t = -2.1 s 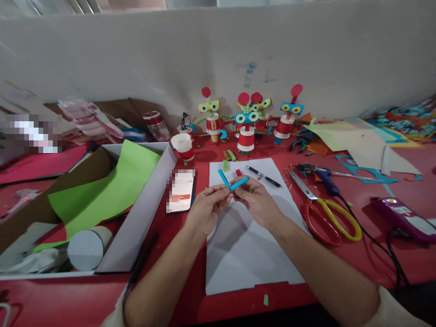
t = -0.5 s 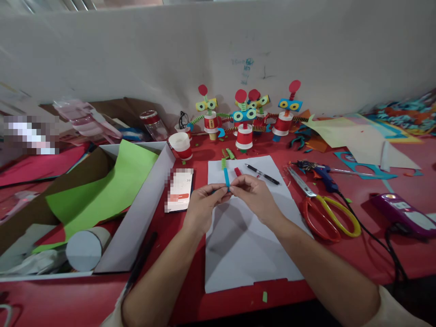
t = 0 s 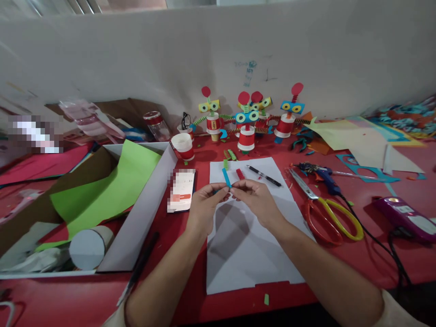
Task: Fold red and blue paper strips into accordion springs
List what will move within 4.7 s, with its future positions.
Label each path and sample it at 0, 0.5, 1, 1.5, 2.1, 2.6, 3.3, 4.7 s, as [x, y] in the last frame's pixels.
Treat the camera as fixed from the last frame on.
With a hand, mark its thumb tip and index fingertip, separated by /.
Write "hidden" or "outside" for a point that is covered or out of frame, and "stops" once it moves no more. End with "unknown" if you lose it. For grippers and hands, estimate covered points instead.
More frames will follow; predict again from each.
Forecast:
joined blue paper strips: [229, 185] [231, 187] [229, 186] [231, 195] [233, 192] [231, 190] [229, 183] [233, 186]

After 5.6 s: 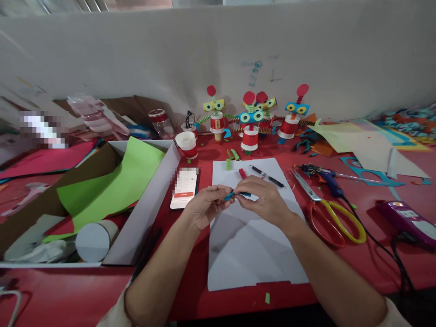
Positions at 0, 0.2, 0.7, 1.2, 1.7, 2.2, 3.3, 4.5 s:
joined blue paper strips: [233, 194] [235, 194] [231, 183] [234, 185] [231, 186] [231, 187] [232, 186] [229, 184]
left hand: [232, 190]/[230, 190] [233, 192]/[230, 187] [231, 185]/[227, 181] [235, 188]/[231, 185] [231, 187]/[227, 186] [233, 192]/[231, 186] [233, 189]/[231, 186] [232, 186]/[225, 186]
right hand: [239, 197]/[232, 196] [240, 192]/[233, 188] [232, 189]/[232, 185] [236, 188]/[236, 187] [235, 187]/[234, 186] [235, 187]/[237, 186] [234, 190]/[234, 186] [233, 191]/[230, 182]

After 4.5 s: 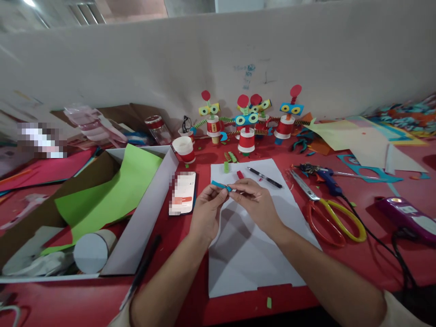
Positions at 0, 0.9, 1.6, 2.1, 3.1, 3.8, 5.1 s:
joined blue paper strips: [225, 188] [231, 191] [232, 193] [233, 193] [231, 193] [231, 196] [233, 193]
left hand: [229, 190]/[223, 190] [233, 195]/[229, 189] [232, 194]/[234, 189] [231, 193]/[232, 190] [230, 192]/[228, 187] [230, 192]/[226, 189] [232, 190]/[231, 188]
right hand: [230, 194]/[227, 185] [235, 192]/[231, 191] [237, 192]/[236, 191] [235, 192]/[235, 190] [233, 190]/[231, 194] [233, 197]/[228, 194] [238, 187]/[237, 191]

